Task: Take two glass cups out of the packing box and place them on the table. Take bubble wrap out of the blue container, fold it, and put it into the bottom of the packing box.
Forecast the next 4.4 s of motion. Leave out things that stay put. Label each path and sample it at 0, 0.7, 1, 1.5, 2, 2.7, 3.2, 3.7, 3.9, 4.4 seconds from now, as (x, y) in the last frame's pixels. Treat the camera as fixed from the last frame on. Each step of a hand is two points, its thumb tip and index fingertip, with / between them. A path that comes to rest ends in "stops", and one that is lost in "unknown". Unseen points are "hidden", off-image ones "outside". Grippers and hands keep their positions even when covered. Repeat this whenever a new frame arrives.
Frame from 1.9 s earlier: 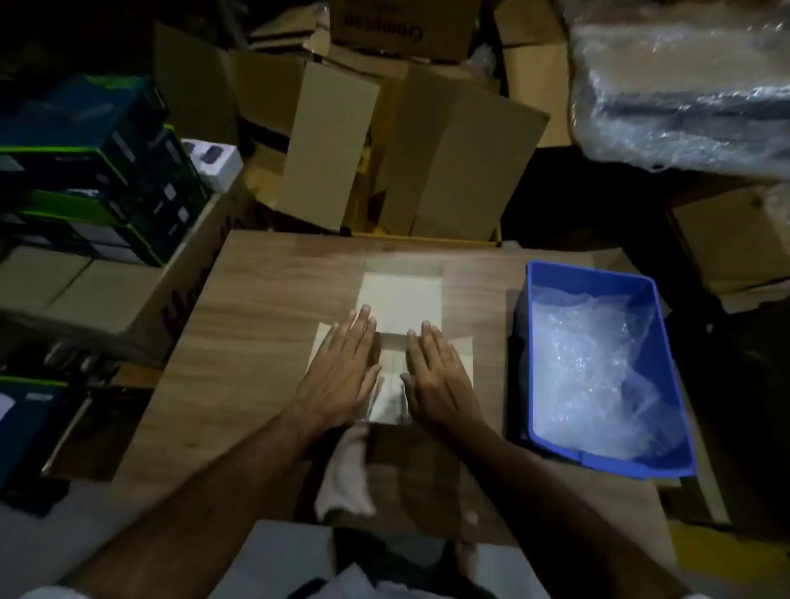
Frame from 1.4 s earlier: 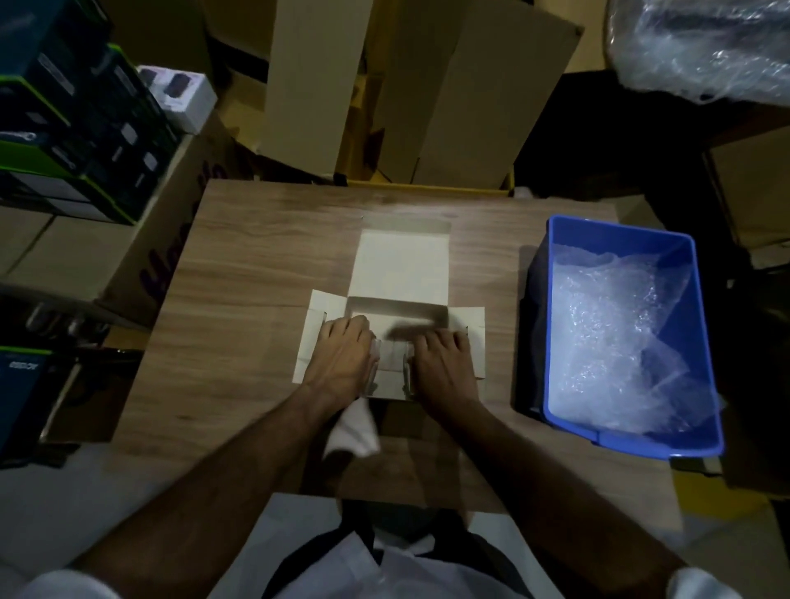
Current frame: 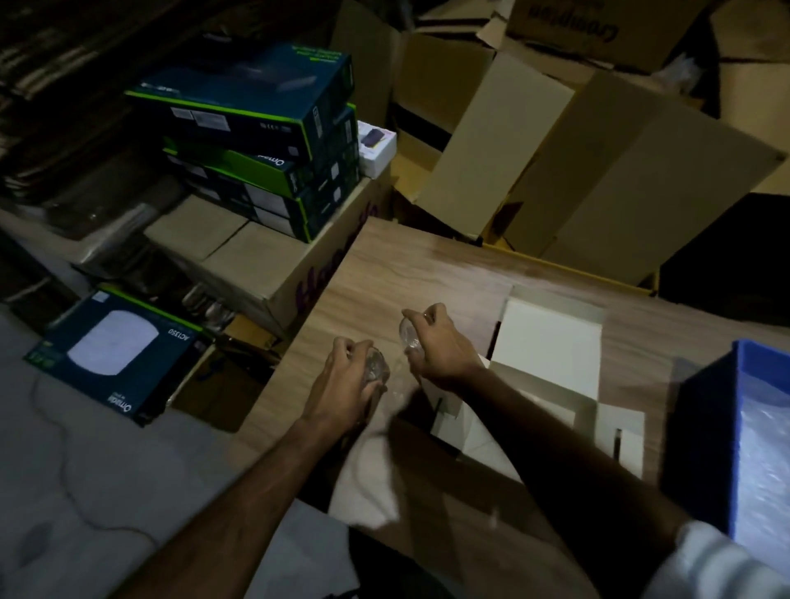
bubble wrap sheet: (765, 475) (765, 475) (765, 475) (765, 475) (765, 475) outside outside outside outside outside
left hand: (380, 382)/(371, 342) (395, 371)/(384, 322) (495, 383)/(493, 325) (781, 514)/outside (774, 514)/outside (760, 506)/outside (761, 505)/outside outside (763, 512)/outside outside
right hand: (408, 349)/(407, 308) (427, 339)/(438, 305) (542, 377)/(566, 337) outside (782, 586)/outside outside/(771, 533) outside outside outside outside

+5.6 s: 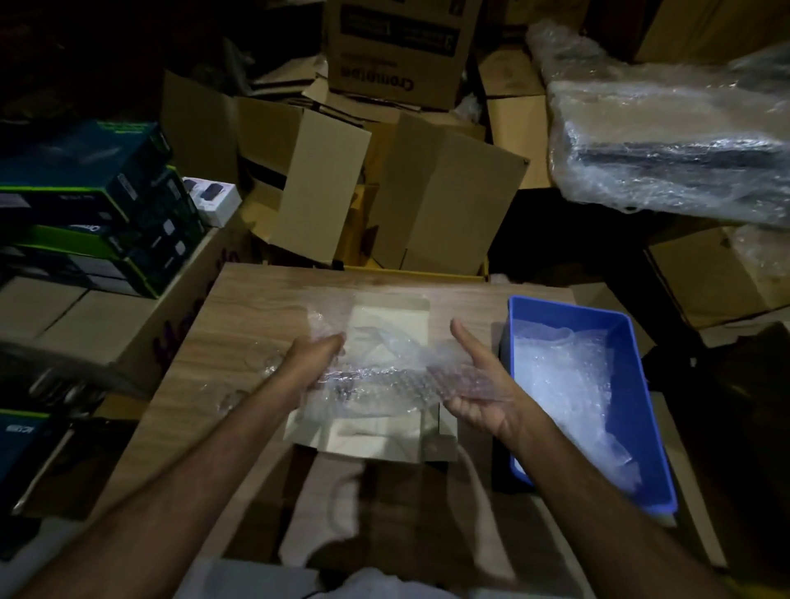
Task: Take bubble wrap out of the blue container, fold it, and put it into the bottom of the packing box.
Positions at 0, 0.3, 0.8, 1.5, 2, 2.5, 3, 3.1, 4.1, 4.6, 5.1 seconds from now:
bubble wrap sheet: (389, 373) (362, 404) (369, 406) (378, 402) (375, 395) (387, 398) (371, 407) (369, 408) (373, 411) (372, 425) (378, 422)
left hand: (344, 334)/(343, 351) (326, 352)/(328, 367) (328, 380)/(316, 365) (321, 394)/(324, 356) (320, 371)/(313, 378) (369, 389)/(383, 369) (336, 374)/(324, 354) (340, 385)/(315, 334) (358, 422)/(359, 385) (349, 433)/(351, 413) (370, 423)/(365, 397)
right hand: (442, 325)/(417, 350) (450, 400)/(415, 386) (416, 375)/(410, 390) (449, 393)/(441, 359) (427, 391)/(437, 390) (420, 314)/(409, 331) (387, 386)/(415, 358) (392, 405)/(432, 341) (392, 424)/(394, 390) (389, 432)/(388, 422) (395, 430)/(392, 398)

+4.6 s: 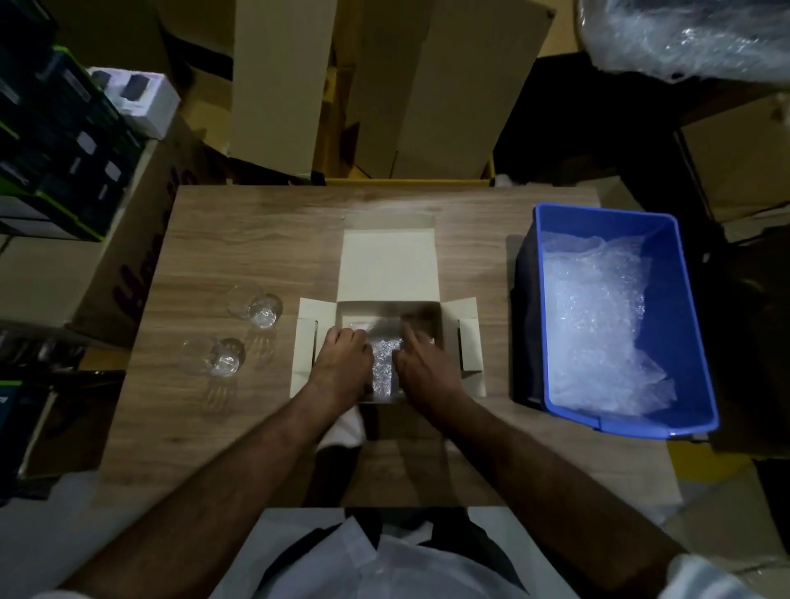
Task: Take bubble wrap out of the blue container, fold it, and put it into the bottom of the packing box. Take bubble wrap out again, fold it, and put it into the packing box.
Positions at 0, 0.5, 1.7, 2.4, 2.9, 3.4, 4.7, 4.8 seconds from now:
bubble wrap sheet: (597, 325) (597, 325) (607, 319) (630, 349) (592, 326) (463, 280) (395, 330) (400, 324)
left hand: (360, 375)/(359, 354) (384, 366)/(373, 337) (570, 331)/(577, 284) (595, 324)/(615, 277) (529, 335)/(554, 272) (372, 251)/(388, 237) (345, 339)/(323, 324) (342, 331)/(343, 307)
right hand: (403, 371)/(401, 359) (411, 370)/(404, 336) (633, 364)/(610, 335) (665, 359)/(673, 307) (640, 348)/(625, 299) (536, 281)/(540, 251) (452, 320)/(464, 321) (464, 301)/(455, 304)

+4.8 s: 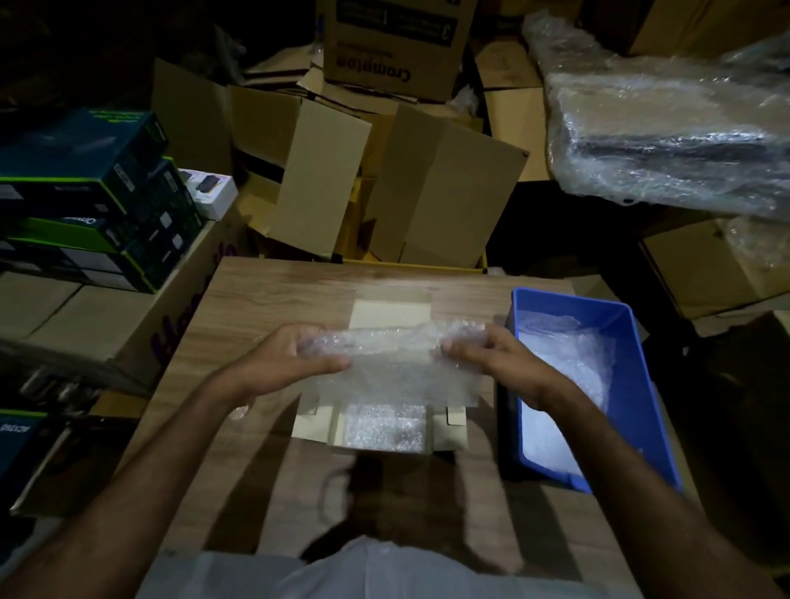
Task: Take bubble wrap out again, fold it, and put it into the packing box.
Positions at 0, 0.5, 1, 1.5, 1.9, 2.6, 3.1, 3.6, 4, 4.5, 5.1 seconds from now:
bubble wrap sheet: (393, 363) (395, 376) (390, 391) (385, 398) (390, 401) (381, 402) (379, 407) (383, 414) (392, 420) stops
left hand: (347, 365)/(349, 349) (351, 361)/(329, 309) (361, 413)/(346, 351) (360, 426)/(358, 365) (370, 415)/(364, 381) (364, 426)/(378, 369) (359, 425)/(367, 377) (380, 429)/(372, 387) (409, 397)/(408, 356) (543, 402)/(536, 367) (535, 393)/(545, 353)
right hand: (443, 348)/(438, 353) (433, 377)/(479, 317) (420, 406)/(437, 356) (409, 433)/(418, 389) (413, 437)/(418, 396) (394, 430)/(396, 386) (397, 433)/(401, 396) (403, 429)/(402, 401) (444, 410)/(448, 365) (572, 436)/(578, 397) (581, 422)/(576, 416)

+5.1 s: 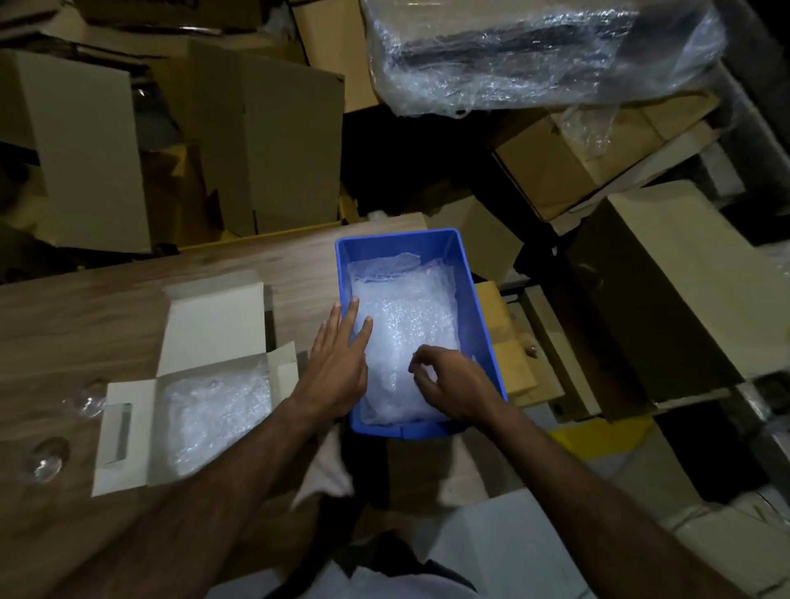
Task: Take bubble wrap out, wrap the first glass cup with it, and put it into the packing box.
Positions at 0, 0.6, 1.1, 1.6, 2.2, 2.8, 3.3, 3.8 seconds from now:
bubble wrap sheet: (407, 333) (409, 338) (409, 335) (356, 317) (219, 392) (165, 401) (141, 383) (152, 409)
left hand: (366, 351)/(369, 307) (363, 355)/(367, 307) (396, 343)/(405, 302) (292, 314)/(317, 311) (122, 314)/(167, 337) (123, 424)/(117, 371) (75, 383)/(73, 346) (119, 450)/(111, 388)
right hand: (413, 368)/(412, 362) (427, 387)/(426, 371) (433, 387)/(425, 363) (386, 344)/(368, 319) (180, 358)/(228, 322) (189, 395)/(179, 331) (147, 347)/(183, 323) (168, 426)/(163, 368)

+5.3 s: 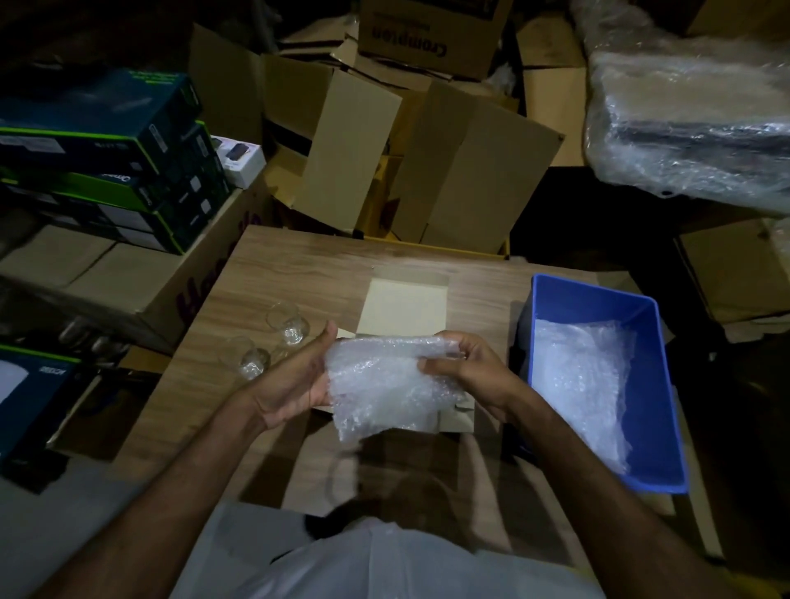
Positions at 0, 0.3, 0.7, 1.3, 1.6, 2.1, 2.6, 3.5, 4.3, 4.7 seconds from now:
bubble wrap sheet: (386, 384) (386, 360) (397, 374) (407, 375) (396, 379) (387, 366) (354, 375) (334, 354) (308, 333) (308, 327)
left hand: (337, 322)/(371, 346) (367, 364)/(364, 345) (372, 358)/(370, 333) (371, 366)/(388, 351) (375, 373)/(378, 350) (361, 359)/(354, 363) (327, 362)/(311, 339) (310, 355)/(315, 348) (274, 330)/(252, 301) (296, 335)/(292, 308)
right hand: (423, 365)/(420, 352) (414, 345)/(421, 324) (406, 359)/(405, 341) (425, 360)/(418, 354) (440, 338)/(415, 348) (390, 356)/(399, 328) (352, 365)/(367, 343) (354, 353)/(364, 331) (327, 327)/(324, 320) (324, 311)/(316, 308)

